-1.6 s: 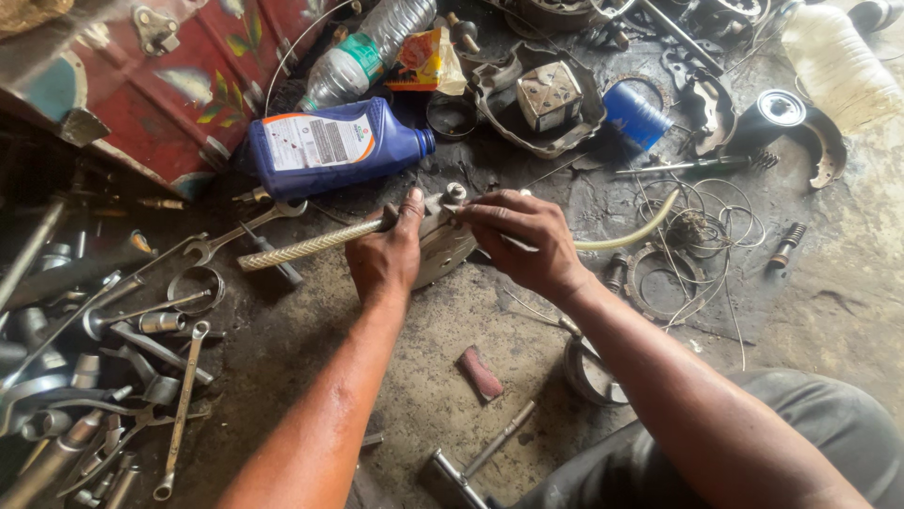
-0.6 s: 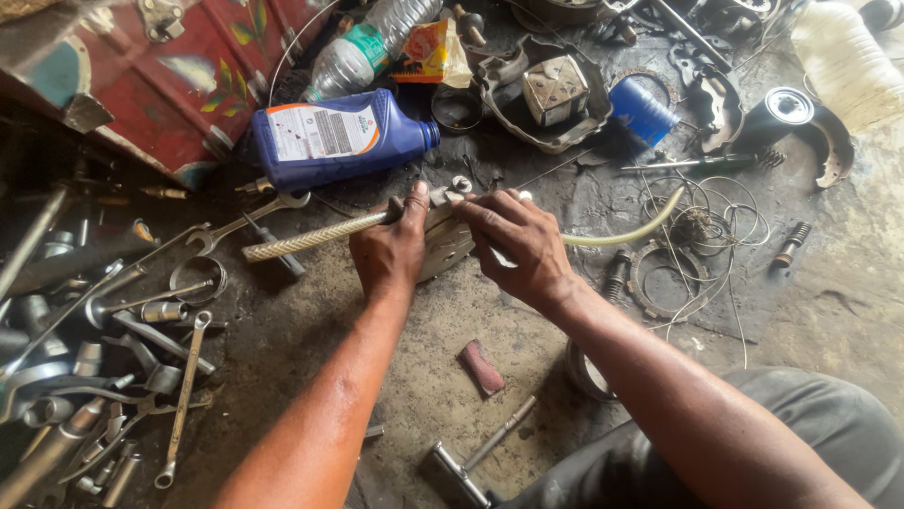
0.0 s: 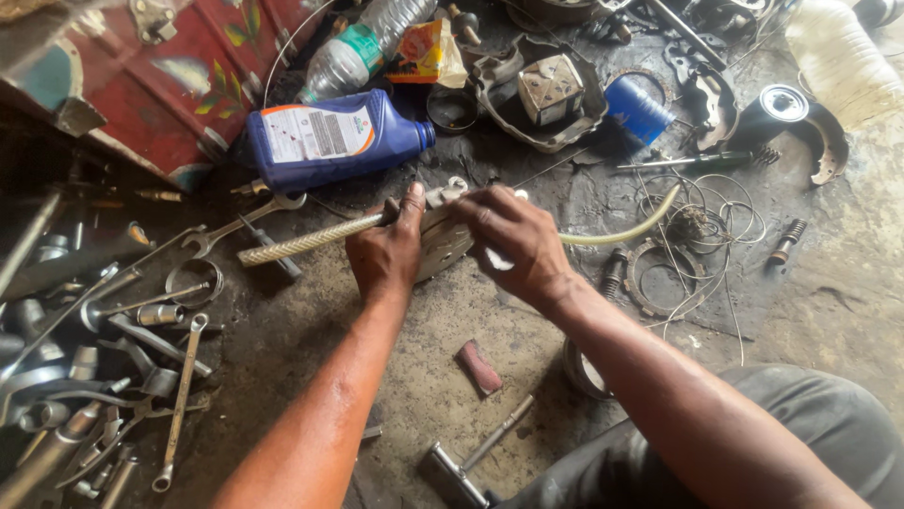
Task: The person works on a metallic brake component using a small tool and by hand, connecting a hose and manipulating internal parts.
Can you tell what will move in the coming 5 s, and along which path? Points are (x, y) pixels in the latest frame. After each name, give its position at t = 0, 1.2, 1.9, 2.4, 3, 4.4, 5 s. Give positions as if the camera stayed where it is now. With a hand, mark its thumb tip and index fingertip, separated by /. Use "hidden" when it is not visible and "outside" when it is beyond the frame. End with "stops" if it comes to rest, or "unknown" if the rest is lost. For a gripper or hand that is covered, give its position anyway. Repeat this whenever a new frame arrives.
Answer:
metal housing with attached hoses: (444, 229) (463, 234) (457, 233) (456, 233) (456, 232) (451, 232) (459, 234)
flat metal strip tool: (497, 257) (510, 142) (536, 168) (506, 171) (542, 168) (525, 233) (558, 155)
left hand: (412, 190)/(417, 233) (435, 203)/(424, 240) (429, 196)/(425, 231) (429, 197)/(425, 236) (427, 192)/(426, 227) (423, 196)/(420, 230) (431, 203)/(425, 235)
right hand: (472, 232)/(458, 205) (490, 176)/(495, 157) (501, 187)/(499, 190) (493, 183)/(488, 194) (525, 181)/(525, 175) (482, 216)/(481, 199) (521, 168)/(520, 160)

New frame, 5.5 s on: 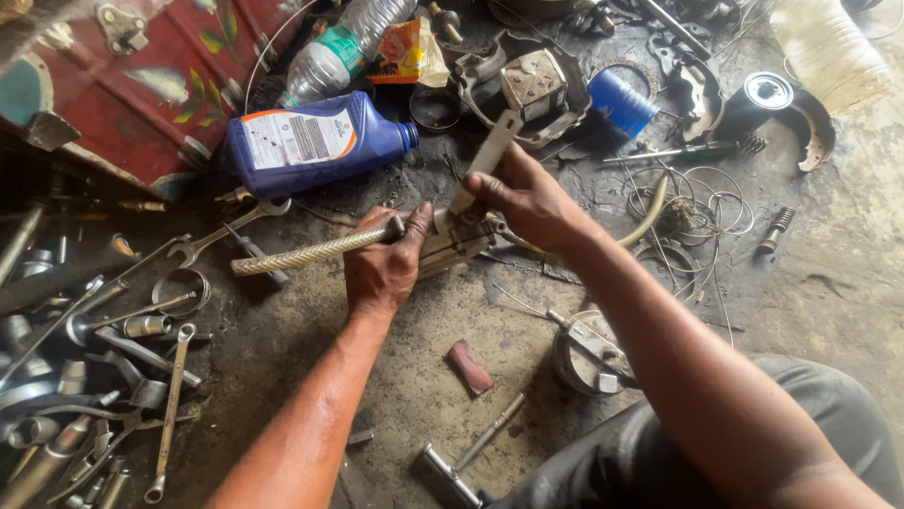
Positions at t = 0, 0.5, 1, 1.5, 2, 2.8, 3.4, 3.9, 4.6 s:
flat metal strip tool: (484, 160) (478, 151) (431, 159) (473, 183) (479, 194) (545, 153) (515, 216) (453, 225) (443, 228)
right hand: (473, 183)/(477, 156) (469, 175)/(465, 161) (459, 184)/(439, 173) (486, 205)/(479, 145) (507, 199)/(473, 173) (548, 180)/(552, 163) (484, 219)/(491, 206) (464, 255)/(449, 230) (455, 286)/(454, 227)

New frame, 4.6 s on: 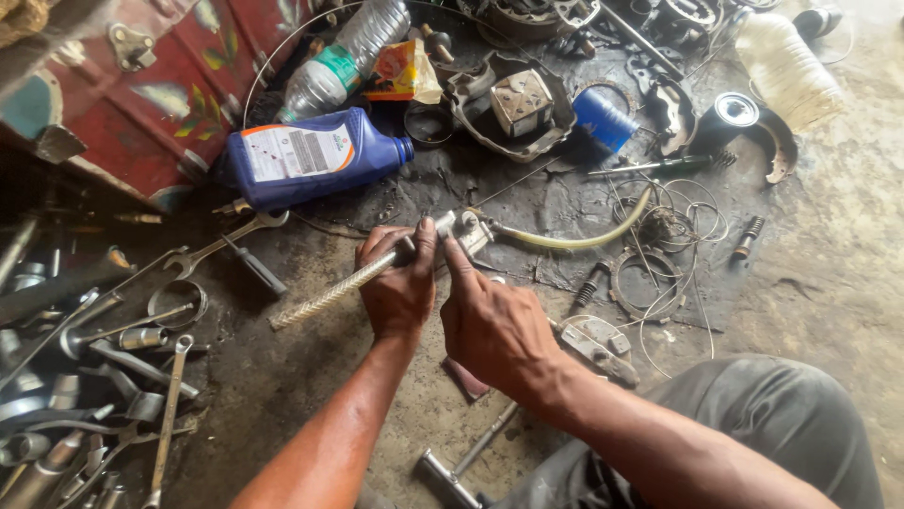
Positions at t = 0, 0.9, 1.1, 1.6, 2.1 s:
flat metal strip tool: (446, 230) (448, 230) (447, 228) (501, 177) (463, 192)
right hand: (458, 287)/(457, 229) (458, 271)/(462, 215) (449, 273)/(457, 222) (517, 179)/(485, 168) (456, 171)/(445, 198)

